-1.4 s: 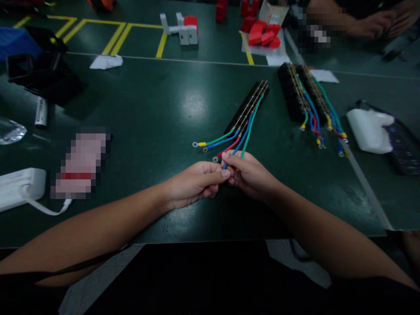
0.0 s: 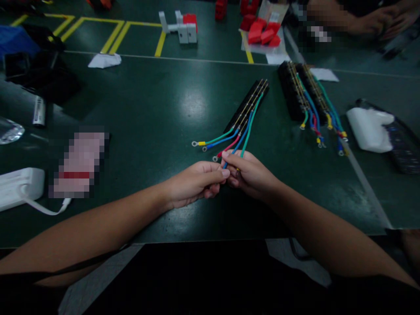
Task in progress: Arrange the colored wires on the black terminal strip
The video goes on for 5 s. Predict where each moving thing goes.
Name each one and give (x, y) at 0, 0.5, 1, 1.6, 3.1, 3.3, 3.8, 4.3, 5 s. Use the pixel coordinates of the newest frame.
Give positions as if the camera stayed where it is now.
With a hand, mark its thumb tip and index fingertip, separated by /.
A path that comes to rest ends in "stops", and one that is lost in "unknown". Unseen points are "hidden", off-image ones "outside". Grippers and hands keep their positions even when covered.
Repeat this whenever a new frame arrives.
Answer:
left hand: (234, 172)/(230, 182) (232, 172)/(235, 180) (232, 171)/(234, 179) (233, 170)/(234, 179) (232, 171)/(233, 180) (232, 172)/(233, 180) (232, 171)/(229, 179) (228, 169)/(231, 176) (230, 173)/(237, 177)

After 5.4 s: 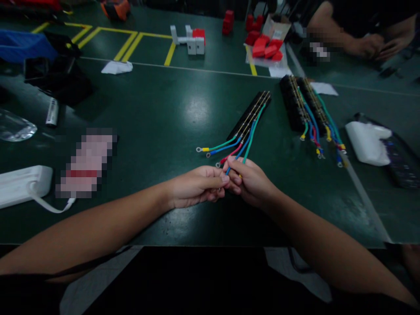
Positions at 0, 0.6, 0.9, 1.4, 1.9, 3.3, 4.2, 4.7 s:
left hand: (232, 180)/(241, 183) (232, 180)/(233, 186) (233, 179)/(229, 186) (232, 176)/(231, 187) (233, 178)/(227, 188) (232, 179)/(227, 189) (223, 184)/(215, 184) (220, 179)/(211, 183)
right hand: (226, 156)/(225, 168) (227, 156)/(226, 166) (227, 155)/(228, 166) (227, 157)/(225, 169) (228, 156)/(225, 169) (228, 158)/(229, 173) (228, 157)/(233, 173) (228, 158)/(234, 175)

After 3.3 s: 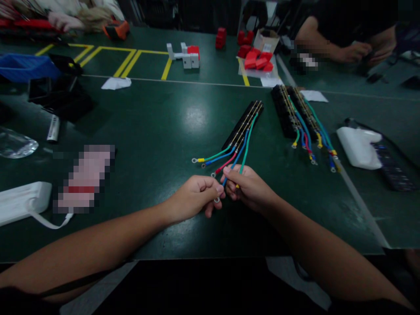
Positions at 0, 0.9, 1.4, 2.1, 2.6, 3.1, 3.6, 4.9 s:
left hand: (227, 189)/(222, 199) (218, 194)/(211, 194) (216, 189)/(207, 193) (215, 188)/(207, 192) (216, 190)/(210, 189) (216, 189)/(208, 191) stops

